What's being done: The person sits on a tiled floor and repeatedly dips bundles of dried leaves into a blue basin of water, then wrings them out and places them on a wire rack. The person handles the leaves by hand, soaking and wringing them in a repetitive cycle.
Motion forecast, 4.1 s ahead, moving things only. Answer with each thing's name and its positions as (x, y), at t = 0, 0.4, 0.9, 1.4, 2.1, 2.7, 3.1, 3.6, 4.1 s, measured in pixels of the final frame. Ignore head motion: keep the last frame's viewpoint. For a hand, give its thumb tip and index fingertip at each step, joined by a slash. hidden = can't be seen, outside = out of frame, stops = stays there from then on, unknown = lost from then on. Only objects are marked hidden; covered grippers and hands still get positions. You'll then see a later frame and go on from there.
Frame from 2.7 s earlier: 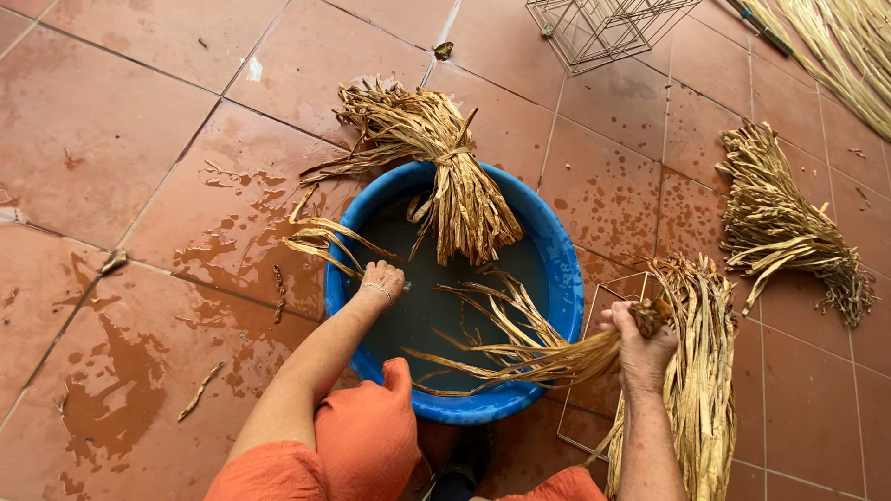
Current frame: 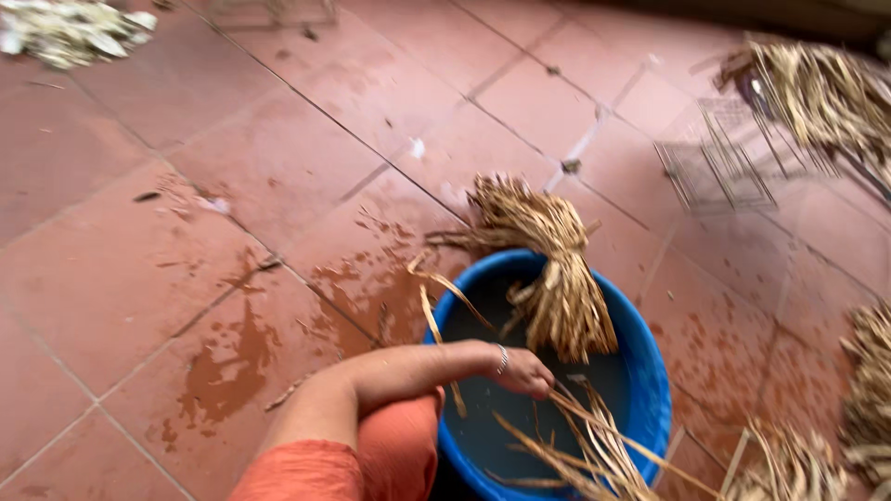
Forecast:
long bundle of dried leaves: hidden outside outside (631, 470) outside outside outside outside outside
single dried leaf strand: (620, 438) (638, 479) hidden hidden hidden hidden hidden hidden hidden
single dried leaf strand: (436, 334) (436, 334) (433, 349) (671, 435) (681, 484) outside (638, 481) (637, 488) (616, 473)
left hand: (546, 393)/(543, 400) (482, 411)/(491, 408) (464, 411)/(468, 400) (659, 423)/(651, 435) (645, 462)/(629, 470) (582, 453)/(570, 463) (547, 430)/(532, 438) (496, 397)/(484, 405) (465, 408)/(463, 403)

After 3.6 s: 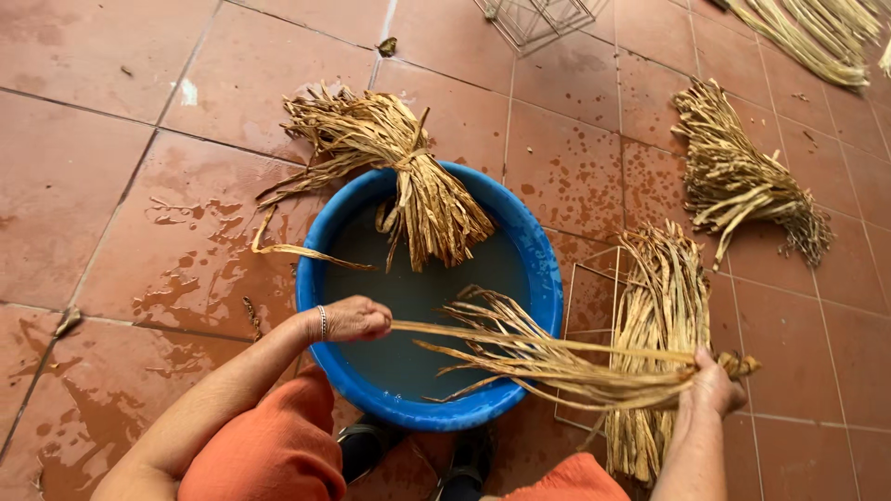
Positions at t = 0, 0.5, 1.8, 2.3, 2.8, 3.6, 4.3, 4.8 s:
long bundle of dried leaves: (592, 379) (583, 359) (510, 355) (541, 357) (579, 359) (608, 330) (528, 294) (402, 333)
single dried leaf strand: (529, 340) (512, 334) hidden hidden hidden hidden hidden hidden
single dried leaf strand: (299, 250) (299, 250) (465, 319) (550, 315) (551, 328) hidden hidden hidden
left hand: (388, 323)/(380, 336) (375, 342)/(372, 338) (536, 291)/(532, 294) (505, 319)/(504, 325) (432, 320)/(429, 328) (523, 371)/(534, 270) (447, 308)/(449, 299) (396, 332)/(395, 329)
right hand: (704, 348)/(718, 355) (673, 308)/(680, 315) (549, 283)/(553, 284) (621, 292)/(633, 301) (689, 331)/(707, 333) (682, 294)/(673, 293) (666, 263)/(658, 258) (449, 354)/(463, 308)

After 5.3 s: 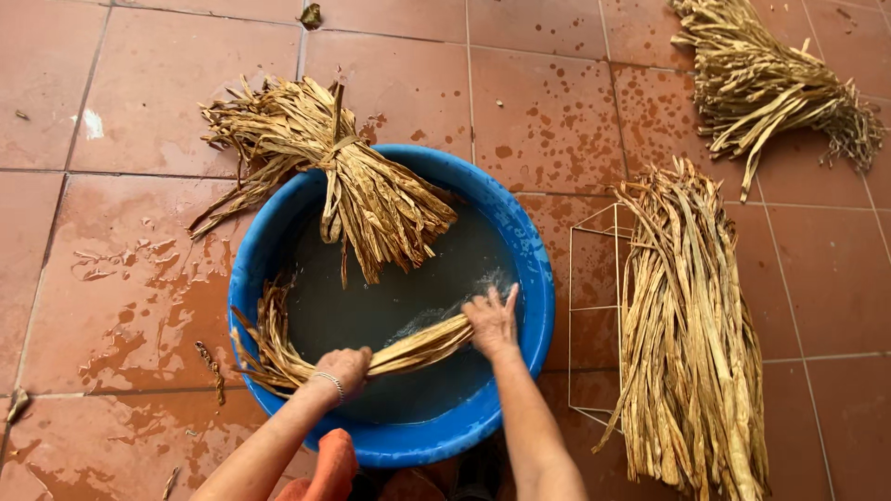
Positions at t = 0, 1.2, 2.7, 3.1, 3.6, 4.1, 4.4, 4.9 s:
long bundle of dried leaves: (383, 360) (373, 338) (385, 332) (386, 339) (437, 316) (478, 273) (485, 270) (538, 267)
left hand: (369, 373)/(366, 361) (347, 344)/(352, 340) (351, 363)/(351, 315) (463, 335)/(468, 293) (388, 324)/(388, 313) (395, 281)/(390, 273) (378, 266)/(370, 259) (411, 316)/(395, 316)
right hand: (476, 324)/(461, 309) (463, 349)/(457, 290) (487, 317)/(486, 315) (482, 316)/(479, 310) (547, 291)/(552, 298) (581, 269)/(611, 254) (599, 276)/(638, 267) (671, 240)/(726, 250)

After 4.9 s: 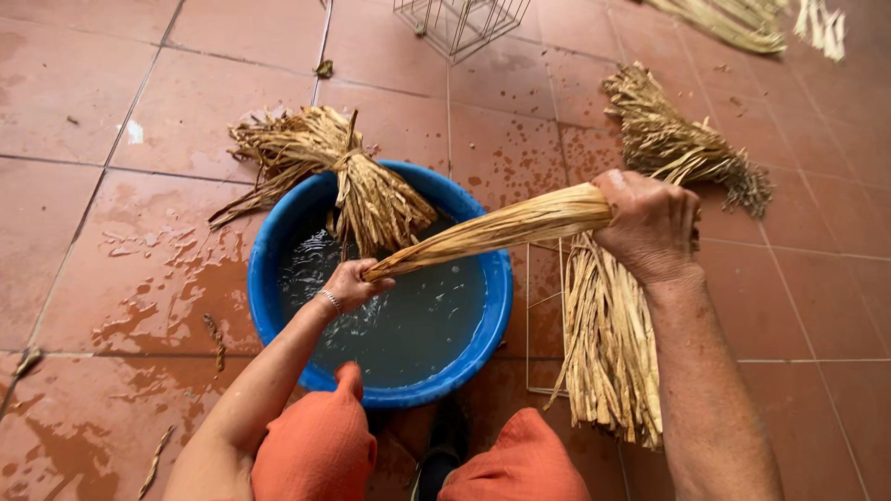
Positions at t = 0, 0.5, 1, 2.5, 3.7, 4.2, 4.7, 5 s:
long bundle of dried leaves: (494, 230) (433, 275) (418, 305) (397, 318) (617, 324) (618, 330) (617, 327) (616, 319)
left hand: (398, 282)/(385, 283) (357, 296)/(346, 286) (332, 310)/(325, 309) (344, 323)/(340, 303) (574, 285)/(581, 258) unknown
right hand: (568, 193)/(602, 202) (530, 242)/(545, 257) (536, 298)/(538, 308) (494, 369)/(493, 354) (640, 380)/(658, 375) (617, 400)/(635, 396) (612, 394)/(632, 390) (624, 384)/(655, 379)

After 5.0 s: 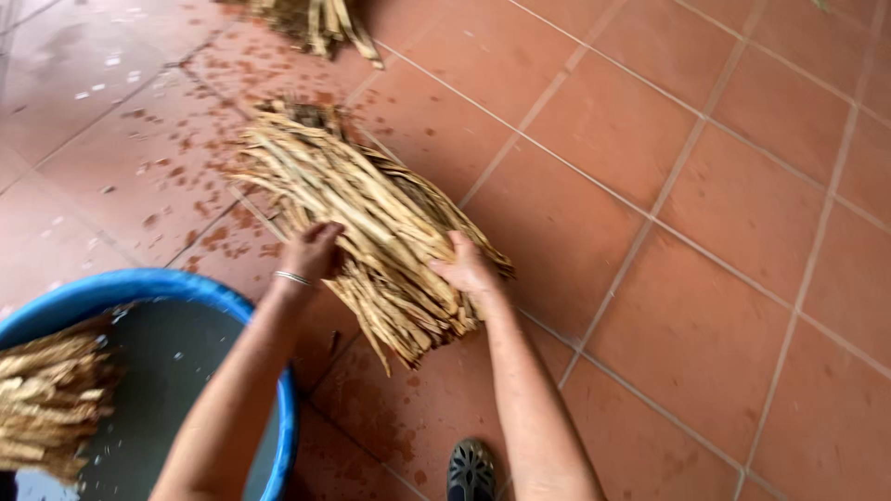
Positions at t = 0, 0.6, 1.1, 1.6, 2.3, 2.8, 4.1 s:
pile of dried leaves: (373, 237) (368, 218) (371, 225) (369, 214) (365, 218) (360, 219) (317, 197)
rectangular wire rack: (278, 230) (278, 230) (278, 230) (278, 230) (278, 230) (278, 230) (253, 226)
left hand: (337, 226)/(345, 231) (390, 244)/(377, 247) (379, 245)/(341, 247) (398, 216)/(362, 211) (377, 253)/(341, 238) (378, 290)/(350, 280) (295, 260)/(312, 264)
right hand: (422, 260)/(445, 222) (415, 307)/(403, 277) (390, 219)/(421, 191) (408, 184)/(420, 184) (393, 293)/(388, 238) (430, 248)/(443, 204) (405, 204)/(423, 192)

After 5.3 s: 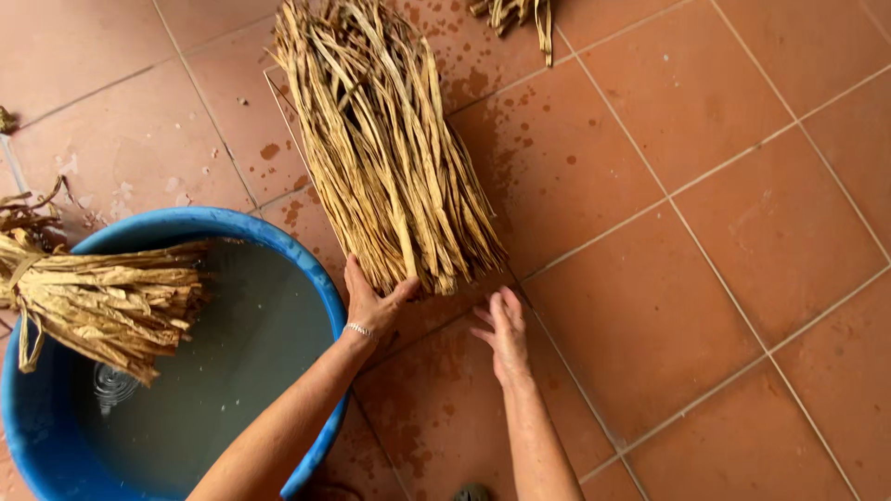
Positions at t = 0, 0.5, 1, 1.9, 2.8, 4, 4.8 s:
pile of dried leaves: (383, 150) (373, 147) (382, 143) (396, 167) (332, 29) outside outside
rectangular wire rack: (306, 153) (307, 160) (310, 149) (326, 179) (274, 41) hidden hidden
left hand: (414, 280)/(349, 249) (414, 284)/(343, 254) (420, 289)/(347, 259) (437, 310)/(371, 281) (370, 120)/(369, 153) outside outside
right hand: (497, 296)/(503, 285) (483, 403)/(477, 392) (488, 251)/(512, 228) (437, 240)/(479, 205) (438, 20)/(459, 61) outside/(506, 34) outside/(448, 8)

